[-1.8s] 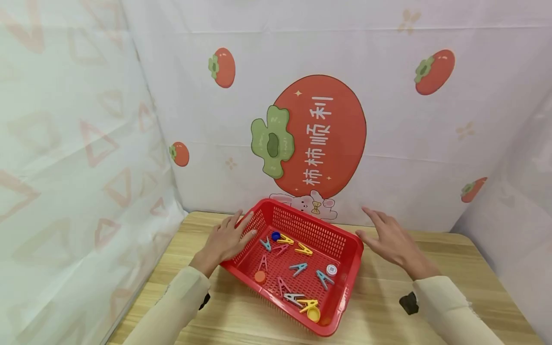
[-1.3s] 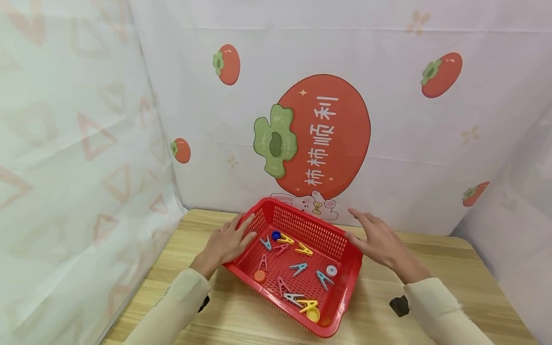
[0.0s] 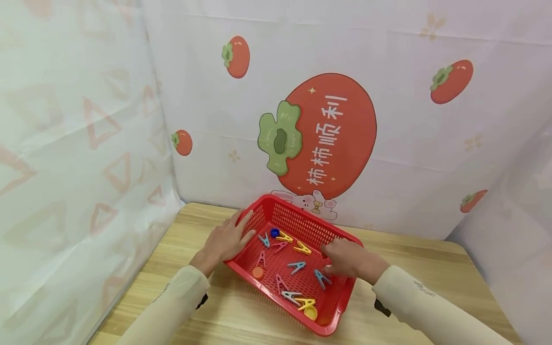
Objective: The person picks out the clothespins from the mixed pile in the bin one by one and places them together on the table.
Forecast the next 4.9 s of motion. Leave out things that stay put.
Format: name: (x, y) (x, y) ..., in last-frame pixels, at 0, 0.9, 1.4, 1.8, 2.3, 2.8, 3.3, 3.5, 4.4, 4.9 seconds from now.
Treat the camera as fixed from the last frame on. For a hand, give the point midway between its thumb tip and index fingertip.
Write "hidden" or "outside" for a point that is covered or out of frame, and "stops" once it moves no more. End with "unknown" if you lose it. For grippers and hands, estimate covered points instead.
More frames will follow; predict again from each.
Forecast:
light blue clothespin: (322, 278) (322, 278) (322, 278) (323, 280) (323, 281) (316, 272) (314, 264) (316, 255) (366, 248) (384, 249)
right hand: (323, 269) (322, 278) (321, 281) (318, 283) (317, 284) (320, 278) (321, 270) (324, 267) (376, 261) (398, 262)

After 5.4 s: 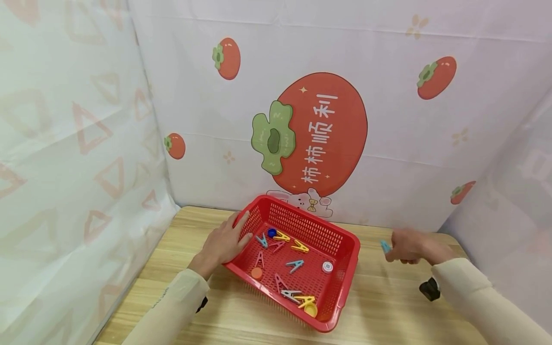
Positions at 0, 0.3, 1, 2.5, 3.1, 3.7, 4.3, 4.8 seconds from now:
light blue clothespin: (386, 248) (387, 254) (381, 263) stops
right hand: (397, 259) (396, 266) (389, 275) (386, 263) (371, 247) (348, 240) (327, 236) (313, 234)

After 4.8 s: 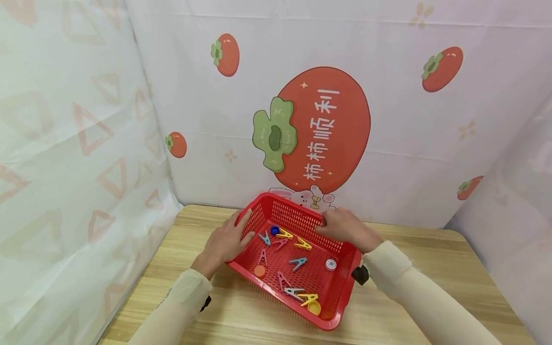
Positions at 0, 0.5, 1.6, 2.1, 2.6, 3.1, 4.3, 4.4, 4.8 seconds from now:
right hand: (316, 233) (307, 233) (294, 242) (292, 256) (292, 263) (293, 269) (291, 254) (293, 255) (296, 250)

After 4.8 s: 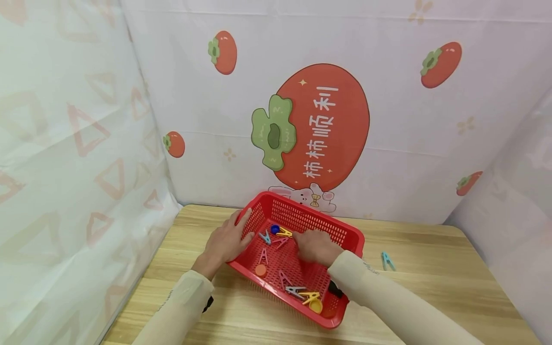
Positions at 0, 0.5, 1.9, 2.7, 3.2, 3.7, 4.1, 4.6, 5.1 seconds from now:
light blue clothespin: hidden hidden (345, 232) (377, 236) (395, 244) (404, 249) (406, 254) (405, 259) (405, 260)
right hand: (297, 248) (298, 250) (342, 239) (373, 243) (392, 251) (400, 256) (404, 259) (403, 265) (402, 265)

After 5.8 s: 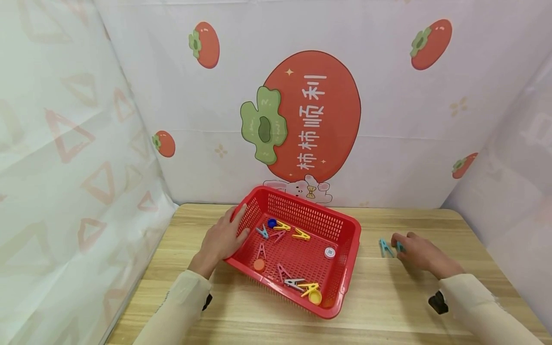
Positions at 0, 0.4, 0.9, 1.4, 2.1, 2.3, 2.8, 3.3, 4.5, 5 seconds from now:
right hand: (398, 253) (399, 253) (400, 252) (400, 242) (388, 228) (381, 226) (361, 221) (341, 216) (304, 214) (294, 216)

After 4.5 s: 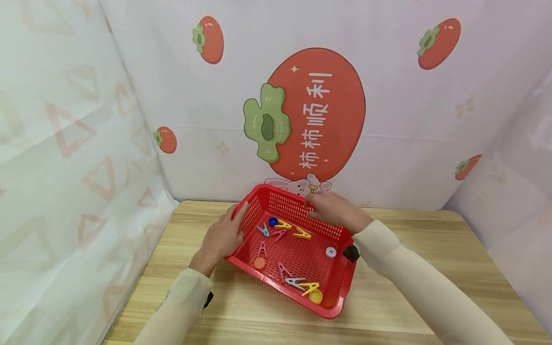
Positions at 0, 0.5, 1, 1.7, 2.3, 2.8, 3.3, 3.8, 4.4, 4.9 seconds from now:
right hand: (306, 213) (296, 215) (283, 217) (270, 222) (265, 221) (261, 228) (258, 231) (261, 230) (262, 230) (267, 227)

